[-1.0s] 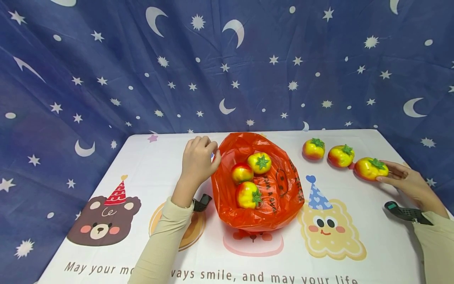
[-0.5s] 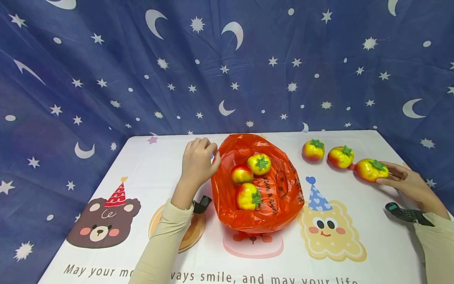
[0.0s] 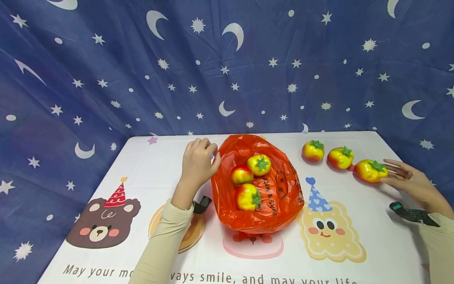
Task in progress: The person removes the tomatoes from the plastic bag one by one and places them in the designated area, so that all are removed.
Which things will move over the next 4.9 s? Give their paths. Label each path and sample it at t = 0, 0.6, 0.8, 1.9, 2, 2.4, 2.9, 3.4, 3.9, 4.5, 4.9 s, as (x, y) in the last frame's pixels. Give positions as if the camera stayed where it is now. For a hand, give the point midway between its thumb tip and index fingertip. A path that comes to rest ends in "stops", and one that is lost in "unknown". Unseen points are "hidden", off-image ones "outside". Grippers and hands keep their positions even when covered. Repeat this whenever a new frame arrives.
right hand: (380, 167) (384, 161) (384, 157) (357, 147) (352, 146) (335, 145) (305, 149) (286, 154) (268, 164) (255, 183) (252, 188)

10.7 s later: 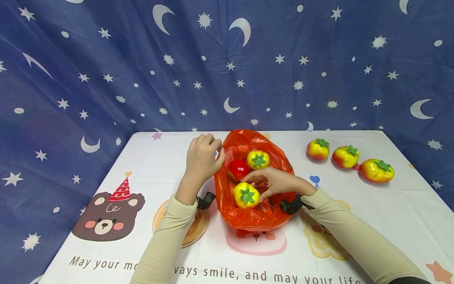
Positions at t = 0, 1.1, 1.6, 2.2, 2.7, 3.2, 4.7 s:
yellow-red toy tomato: (246, 195) (249, 194) (250, 194) (252, 187) (253, 182) (255, 177) (291, 153)
right hand: (248, 192) (251, 191) (252, 190) (255, 183) (257, 178) (259, 172) (297, 151)

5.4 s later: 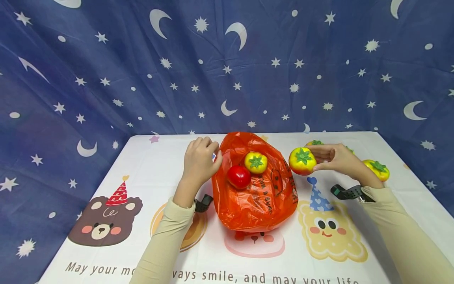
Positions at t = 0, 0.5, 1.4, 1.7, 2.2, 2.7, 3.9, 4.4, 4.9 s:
yellow-red toy tomato: (302, 161) (309, 166) (312, 171) stops
right hand: (308, 158) (315, 164) (319, 169) (318, 169) (319, 169) (318, 170) (318, 168) (319, 167) (324, 163)

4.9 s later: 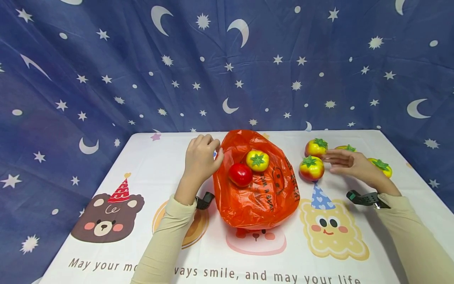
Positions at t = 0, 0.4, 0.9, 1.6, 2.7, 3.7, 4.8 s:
yellow-red toy tomato: (240, 174) (240, 174) (240, 174) (240, 174) (240, 174) (240, 178) (240, 184)
right hand: (326, 161) (325, 157) (312, 151) (284, 151) (248, 164) (242, 171) (244, 179)

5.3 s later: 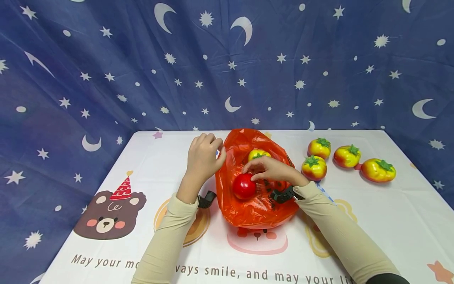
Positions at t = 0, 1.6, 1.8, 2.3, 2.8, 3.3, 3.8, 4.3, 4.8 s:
yellow-red toy tomato: (244, 185) (245, 185) (247, 187) (248, 191) (246, 193) (243, 190) (243, 187) (244, 181) (251, 171)
right hand: (246, 177) (249, 180) (249, 179) (252, 182) (248, 187) (246, 184) (246, 182) (248, 176) (257, 168)

